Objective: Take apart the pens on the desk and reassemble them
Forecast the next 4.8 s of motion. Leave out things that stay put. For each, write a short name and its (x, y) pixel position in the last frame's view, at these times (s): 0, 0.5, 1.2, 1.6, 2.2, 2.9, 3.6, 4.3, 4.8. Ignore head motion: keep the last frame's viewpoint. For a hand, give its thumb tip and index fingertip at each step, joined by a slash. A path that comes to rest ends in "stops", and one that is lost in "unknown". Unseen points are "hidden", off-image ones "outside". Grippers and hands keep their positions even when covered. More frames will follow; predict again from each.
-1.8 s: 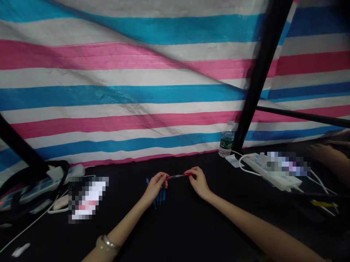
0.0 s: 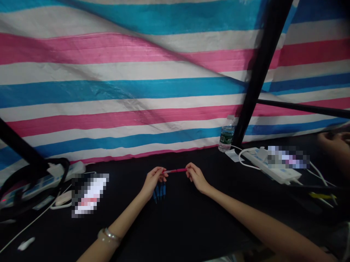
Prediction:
red pen: (176, 171) (176, 171) (175, 172) (174, 173) (170, 175) (168, 174) (162, 182) (165, 179) (168, 181)
left hand: (164, 168)/(166, 171) (166, 170)/(166, 171) (165, 170)/(166, 171) (164, 169)/(166, 171) (161, 166)/(163, 169) (166, 169)/(169, 174) (163, 169)/(165, 171) (164, 168)/(160, 162) (166, 170)/(162, 165)
right hand: (188, 169)/(187, 171) (186, 165)/(189, 178) (187, 165)/(191, 180) (184, 169)/(188, 176) (179, 176)/(187, 189) (176, 183)/(182, 189) stops

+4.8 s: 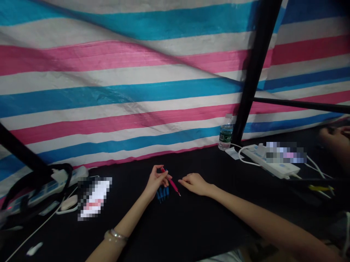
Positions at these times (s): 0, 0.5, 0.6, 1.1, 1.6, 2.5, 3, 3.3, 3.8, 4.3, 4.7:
red pen: (171, 181) (170, 181) (169, 180) (171, 181) (175, 185) (184, 179) (184, 180) stops
blue pen: (167, 191) (167, 191) (167, 191) (167, 191) (167, 191) hidden hidden hidden hidden (168, 175) (172, 171)
left hand: (169, 170)/(165, 166) (168, 169)/(164, 165) (168, 169)/(164, 165) (169, 170)/(165, 165) (175, 176)/(171, 166) (167, 183)/(170, 173) (167, 181)/(171, 173) (166, 181)/(169, 172) (167, 178)/(168, 170) (169, 175)/(166, 163) (171, 175)/(166, 161)
right hand: (180, 181)/(186, 189) (180, 181)/(186, 189) (180, 181)/(186, 188) (179, 182)/(184, 189) (176, 190)/(182, 194) (185, 181)/(190, 187) (184, 184)/(191, 190) (182, 181)/(189, 187) stops

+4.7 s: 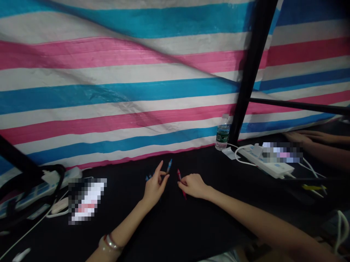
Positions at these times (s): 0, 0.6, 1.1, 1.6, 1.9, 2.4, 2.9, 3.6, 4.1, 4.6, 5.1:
blue pen: (167, 172) (172, 185) (170, 168) (169, 169) (171, 169) (173, 169) (172, 170) stops
left hand: (167, 176)/(162, 162) (172, 189)/(180, 184) (165, 174)/(164, 170) (157, 170)/(158, 163) (160, 170)/(161, 175) (164, 175)/(166, 181) (164, 173)/(167, 181) (161, 170)/(166, 178) (160, 169)/(165, 178) (162, 170)/(166, 180) (159, 168)/(164, 179)
right hand: (179, 182)/(186, 189) (183, 175)/(176, 167) (183, 172)/(178, 166) (181, 173)/(176, 170) (185, 171)/(178, 166) (189, 168)/(181, 160) (189, 170)/(180, 162) (187, 171)/(179, 167) (187, 171)/(179, 167) (187, 171)/(180, 167) (184, 169)/(182, 167)

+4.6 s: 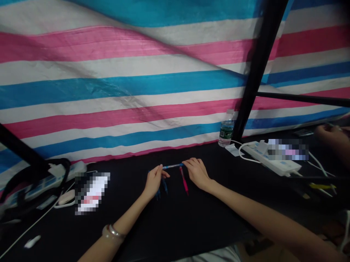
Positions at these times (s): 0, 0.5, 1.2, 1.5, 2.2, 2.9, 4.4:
left hand: (163, 165)/(168, 175) (160, 163)/(166, 174) (161, 163)/(164, 173) (161, 163)/(164, 175) (161, 163)/(161, 175) (161, 163)/(160, 178) (161, 164)/(162, 173)
right hand: (189, 166)/(181, 163) (185, 165)/(184, 162) (186, 166)/(181, 164) (187, 166)/(180, 162) (182, 171)/(178, 167) (187, 170)/(181, 169) (193, 162)/(190, 159)

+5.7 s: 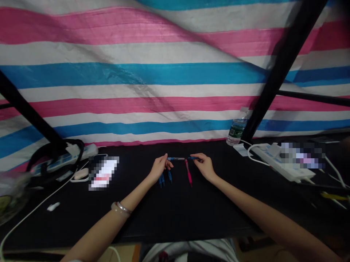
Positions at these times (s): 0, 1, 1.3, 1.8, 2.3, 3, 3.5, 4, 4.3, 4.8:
left hand: (168, 154)/(167, 164) (167, 153)/(168, 160) (168, 154)/(169, 161) (164, 152)/(166, 159) (167, 154)/(170, 158) (168, 154)/(170, 155) (167, 154)/(169, 153) (166, 152)/(167, 151) (164, 151)/(165, 149) (171, 156)/(164, 147)
right hand: (195, 159)/(191, 156) (190, 160)/(188, 159) (192, 156)/(191, 165) (192, 158)/(192, 162) (194, 154)/(196, 169) (194, 155)/(195, 163) (193, 155)/(194, 163) (192, 158)/(194, 166) (189, 161)/(193, 169) (187, 165)/(188, 171)

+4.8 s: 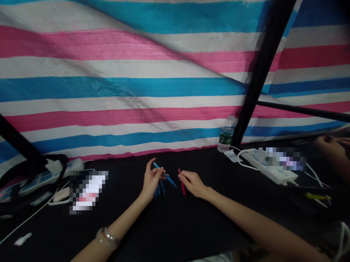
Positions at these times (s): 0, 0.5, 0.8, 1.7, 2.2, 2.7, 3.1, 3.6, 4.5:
blue pen: (165, 175) (165, 178) (161, 173) (162, 179) (163, 180) (167, 178) (171, 177) (175, 179) (179, 184)
left hand: (164, 168)/(157, 159) (165, 168)/(158, 159) (161, 167)/(151, 157) (161, 166)/(157, 158) (162, 166)/(160, 160) (164, 167)/(160, 160) (168, 170)/(164, 160) (174, 183)/(180, 178) (177, 187)/(183, 182)
right hand: (180, 176)/(182, 183) (184, 169)/(184, 177) (183, 169)/(184, 176) (182, 173)/(180, 172) (182, 174)/(180, 173) (175, 187)/(180, 194) (176, 189)/(183, 195) (178, 188)/(185, 193) (182, 178)/(180, 173)

